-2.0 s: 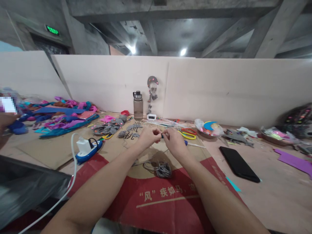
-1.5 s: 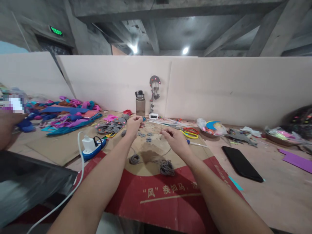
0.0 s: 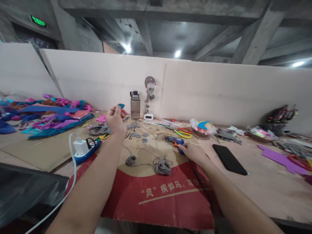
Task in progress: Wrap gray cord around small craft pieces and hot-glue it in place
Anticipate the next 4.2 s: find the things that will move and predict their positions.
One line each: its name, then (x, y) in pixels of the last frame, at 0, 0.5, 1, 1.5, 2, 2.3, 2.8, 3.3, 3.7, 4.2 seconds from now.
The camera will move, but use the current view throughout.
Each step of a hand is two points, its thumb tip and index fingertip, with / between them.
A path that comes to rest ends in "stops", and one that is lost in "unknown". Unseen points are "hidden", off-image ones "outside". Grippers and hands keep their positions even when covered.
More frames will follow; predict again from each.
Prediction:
small teal craft piece: (121, 107) (148, 117) (155, 123) (155, 124) (156, 125) (156, 125) (156, 125) (156, 125) (153, 123) (153, 122)
blue hot glue gun: (177, 143) (176, 137) (174, 128) (173, 130) (173, 130) (172, 130) (172, 131) (173, 131) (175, 130) (179, 143)
left hand: (123, 106)/(121, 109) (147, 116)/(146, 119) (155, 122)/(153, 125) (156, 122)/(154, 125) (156, 123)/(155, 126) (156, 123)/(155, 126) (155, 123)/(154, 125) (156, 124)/(155, 126) (153, 121)/(151, 124) (153, 123)/(154, 124)

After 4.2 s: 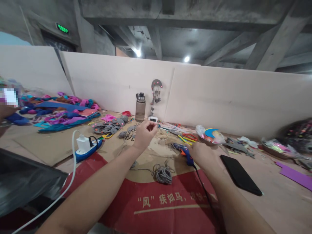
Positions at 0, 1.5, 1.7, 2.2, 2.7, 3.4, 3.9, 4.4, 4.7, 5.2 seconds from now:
small teal craft piece: (157, 126) (168, 137) (170, 139) (170, 140) (168, 143) (166, 140) (167, 140) (171, 141) (170, 142) (161, 132)
blue hot glue gun: (183, 151) hidden hidden hidden hidden hidden hidden hidden hidden (190, 153)
left hand: (157, 127)/(158, 127) (168, 135)/(166, 138) (170, 138)/(170, 137) (169, 139)/(170, 139) (168, 142)/(170, 142) (165, 140)/(165, 140) (168, 139)/(167, 140) (168, 136)/(170, 139) (171, 142)/(170, 142) (162, 131)/(159, 131)
right hand: (185, 142)/(191, 150) (171, 135)/(169, 135) (172, 136)/(170, 139) (173, 137)/(172, 140) (171, 139)/(170, 142) (170, 140)/(170, 142) (171, 138)/(173, 137) (173, 139)/(173, 141) (172, 141)/(172, 143) (169, 140)/(167, 139)

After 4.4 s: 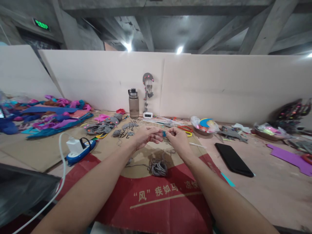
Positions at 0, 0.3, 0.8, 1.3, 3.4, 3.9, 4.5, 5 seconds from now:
small teal craft piece: (164, 134) (163, 136) (154, 127) (134, 115) (167, 133) (166, 133) (163, 135) (163, 135)
left hand: (161, 130)/(163, 132) (164, 136)/(163, 136) (154, 125)/(152, 126) (134, 115)/(132, 116) (142, 117)/(140, 125) (148, 124)/(149, 123) (163, 131)/(163, 136) (164, 133)/(163, 135)
right hand: (166, 132)/(166, 134) (166, 134)/(165, 136) (162, 134)/(160, 133) (172, 126)/(173, 132) (168, 131)/(169, 134) (168, 131)/(168, 134) (166, 134)/(164, 135) (166, 134)/(164, 132)

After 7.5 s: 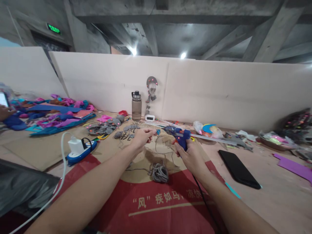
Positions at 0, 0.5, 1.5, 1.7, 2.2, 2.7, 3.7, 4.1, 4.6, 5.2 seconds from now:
blue hot glue gun: (179, 135) (177, 137) (176, 138) (177, 138) (176, 137) (176, 137) (178, 137) (178, 138) (187, 135) (184, 149)
right hand: (176, 142)/(175, 140) (174, 144)/(174, 139) (173, 144)/(173, 136) (174, 144)/(174, 136) (173, 144)/(173, 137) (173, 144)/(173, 137) (174, 144)/(175, 138) (174, 144)/(175, 139) (184, 139)/(183, 141) (185, 145)/(189, 148)

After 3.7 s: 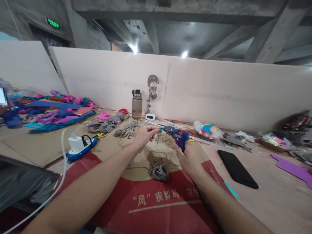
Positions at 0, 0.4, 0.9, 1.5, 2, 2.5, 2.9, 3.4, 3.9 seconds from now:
blue hot glue gun: (179, 136) (179, 137) (188, 134) (184, 148) (189, 149) stops
left hand: (161, 130)/(159, 132) (161, 130)/(159, 133) (156, 125)/(155, 128) (157, 125)/(156, 128) (158, 128)/(159, 129) (160, 129)/(159, 131) (160, 130)/(159, 133) (161, 129)/(162, 133) (164, 135)/(163, 137)
right hand: (175, 143)/(176, 137) (175, 143)/(175, 138) (184, 138)/(183, 141) (186, 144)/(189, 148) (158, 133)/(164, 126) (163, 130)/(165, 133) (164, 132)/(165, 131) (167, 131)/(166, 134) (164, 133)/(164, 136)

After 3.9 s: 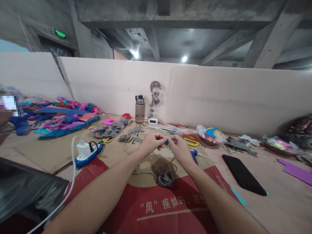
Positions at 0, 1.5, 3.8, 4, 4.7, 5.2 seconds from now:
round gray yarn ball: (124, 122) hidden (215, 151) (230, 150) stops
left hand: (168, 140)/(168, 142) (132, 122)/(129, 121) (207, 140)/(203, 136) (181, 123)/(180, 126) (168, 142)/(168, 142) (165, 141)/(165, 143)

